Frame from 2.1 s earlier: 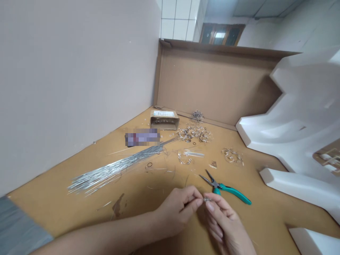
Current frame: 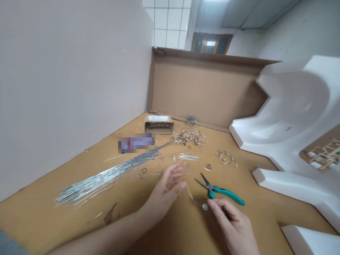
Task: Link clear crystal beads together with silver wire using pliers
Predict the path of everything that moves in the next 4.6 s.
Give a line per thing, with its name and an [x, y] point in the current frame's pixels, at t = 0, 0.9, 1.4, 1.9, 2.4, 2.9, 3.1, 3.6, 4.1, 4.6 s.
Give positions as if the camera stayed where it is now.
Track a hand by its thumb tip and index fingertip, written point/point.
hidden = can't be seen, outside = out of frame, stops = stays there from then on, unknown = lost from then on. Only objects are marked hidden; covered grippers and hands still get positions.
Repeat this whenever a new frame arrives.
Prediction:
curved silver wire with threaded beads: [195, 200] [196, 209] [197, 214] [191, 207] [193, 211] [189, 207] [189, 207] [189, 206] [192, 207] [190, 203]
handful of clear crystal beads: hidden hidden hidden [216, 218] [218, 222] [218, 228] [217, 226] [214, 226] hidden hidden
left hand: [184, 185]/[182, 169] [197, 207]/[200, 203] [202, 215]/[201, 214] [198, 207]/[197, 206] [204, 216]/[198, 212] [205, 219]/[202, 216] [205, 216]/[200, 212] [200, 209]/[199, 214] [199, 211]/[200, 211] [196, 208]/[195, 209]
right hand: [207, 203]/[207, 212] [206, 204]/[205, 215] [204, 206]/[205, 219] [205, 207]/[202, 224] [205, 208]/[208, 229] [211, 199]/[208, 215] [214, 199]/[208, 210] [213, 199]/[208, 213] [211, 199]/[210, 213] [208, 202]/[208, 213]

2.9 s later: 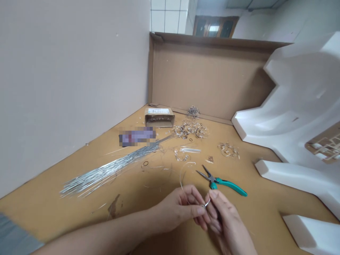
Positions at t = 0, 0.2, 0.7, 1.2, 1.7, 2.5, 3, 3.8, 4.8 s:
curved silver wire with threaded beads: [190, 198] [190, 198] [191, 198] [194, 198] [192, 194] [192, 193] [190, 195] [195, 191] [186, 215]
handful of clear crystal beads: [219, 218] [219, 216] [216, 216] hidden hidden hidden [215, 206] hidden [220, 217]
left hand: [207, 210]/[204, 207] [207, 207]/[202, 203] [201, 200]/[200, 205] [200, 202]/[202, 202] [197, 199]/[197, 200] [199, 196]/[196, 199] [200, 198]/[196, 202] [185, 172]/[194, 184] [181, 173]/[182, 189]
right hand: [213, 190]/[210, 205] [216, 190]/[210, 201] [215, 190]/[210, 203] [213, 191]/[212, 204] [210, 193]/[210, 203] [208, 196]/[206, 192] [204, 198]/[202, 195] [212, 192]/[206, 188] [210, 198]/[207, 190]

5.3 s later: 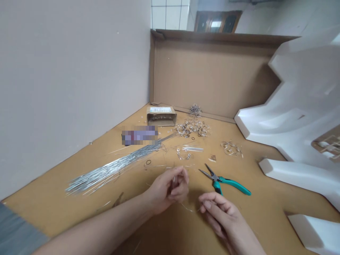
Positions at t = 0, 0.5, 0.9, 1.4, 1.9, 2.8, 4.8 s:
curved silver wire with threaded beads: [187, 208] [189, 198] [189, 197] [188, 198] [187, 200] [186, 198] [188, 193]
left hand: [182, 169]/[186, 183] [180, 165]/[188, 173] [204, 199]/[201, 194] [203, 197]/[199, 194] [203, 202]/[201, 199] [204, 208]/[202, 206] [201, 201]/[204, 198]
right hand: [205, 199]/[200, 201] [207, 198]/[201, 197] [205, 196]/[201, 199] [216, 200]/[212, 183] [217, 192]/[210, 185] [216, 191]/[208, 189] [211, 195]/[208, 200]

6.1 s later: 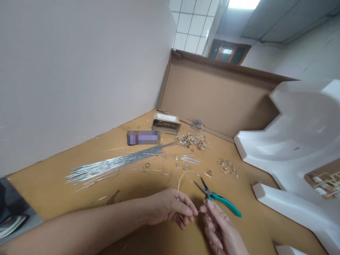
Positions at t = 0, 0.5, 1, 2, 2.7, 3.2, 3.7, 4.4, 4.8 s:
curved silver wire with threaded beads: [182, 198] [182, 199] [181, 199] [181, 197] [181, 198] [186, 208] [185, 207] [183, 197] [183, 200]
handful of clear crystal beads: [217, 227] [214, 226] [215, 226] [212, 222] hidden hidden hidden [209, 211] [211, 212]
left hand: [193, 213]/[197, 214] [192, 215]/[197, 216] [192, 214]/[197, 215] [192, 214]/[197, 215] [195, 210]/[193, 204] [196, 243]/[203, 204] [191, 189]/[199, 212] [189, 185]/[198, 198] [190, 188]/[199, 203]
right hand: [210, 202]/[204, 208] [211, 204]/[202, 203] [212, 203]/[201, 202] [210, 205]/[203, 203] [205, 210]/[199, 204] [208, 206]/[206, 206] [204, 207]/[202, 210] [212, 222]/[211, 199] [209, 215]/[214, 202]

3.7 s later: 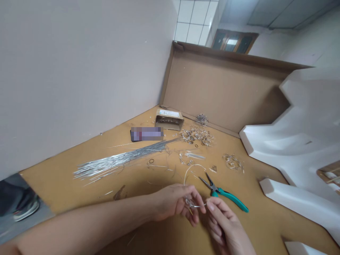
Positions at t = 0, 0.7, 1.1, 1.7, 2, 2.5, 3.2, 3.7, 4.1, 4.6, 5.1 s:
curved silver wire with threaded beads: [190, 202] [188, 192] [188, 195] [189, 198] [189, 199] [189, 202] [190, 205] [190, 204] [192, 202] [193, 207] [189, 207]
left hand: [195, 185]/[205, 207] [194, 180]/[203, 193] [195, 184]/[205, 198] [197, 186]/[205, 201] [196, 186]/[206, 201] [197, 192]/[207, 209] [198, 194]/[208, 212] [199, 193]/[202, 202] [198, 189]/[202, 199] [198, 191]/[208, 209] [193, 183]/[203, 222]
right hand: [210, 202]/[208, 205] [218, 217]/[216, 194] [215, 210]/[219, 197] [212, 202]/[213, 196] [216, 199]/[211, 198] [217, 199]/[215, 202] [217, 201]/[210, 199] [215, 202]/[208, 199] [208, 208]/[205, 202] [212, 206]/[210, 205] [217, 204]/[212, 206]

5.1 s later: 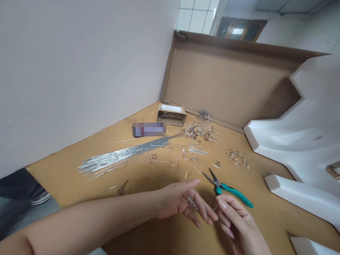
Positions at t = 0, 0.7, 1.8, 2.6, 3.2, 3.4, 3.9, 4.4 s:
curved silver wire with threaded beads: [192, 203] [194, 207] [188, 194] [186, 190] [186, 192] [186, 192] [186, 192] [191, 202]
handful of clear crystal beads: hidden [218, 208] [212, 198] [217, 204] [214, 204] [214, 203] [214, 203] [217, 216]
left hand: [197, 179]/[207, 218] [206, 206]/[212, 208] [202, 199]/[206, 199] [202, 206]/[209, 208] [203, 212]/[211, 213] [203, 210]/[210, 213] [202, 209]/[210, 212] [204, 195]/[205, 198]
right hand: [222, 200]/[216, 201] [219, 197]/[213, 193] [221, 197]/[215, 185] [220, 197]/[213, 197] [217, 199]/[214, 202] [217, 200]/[215, 200] [217, 199]/[215, 200] [212, 203]/[206, 198]

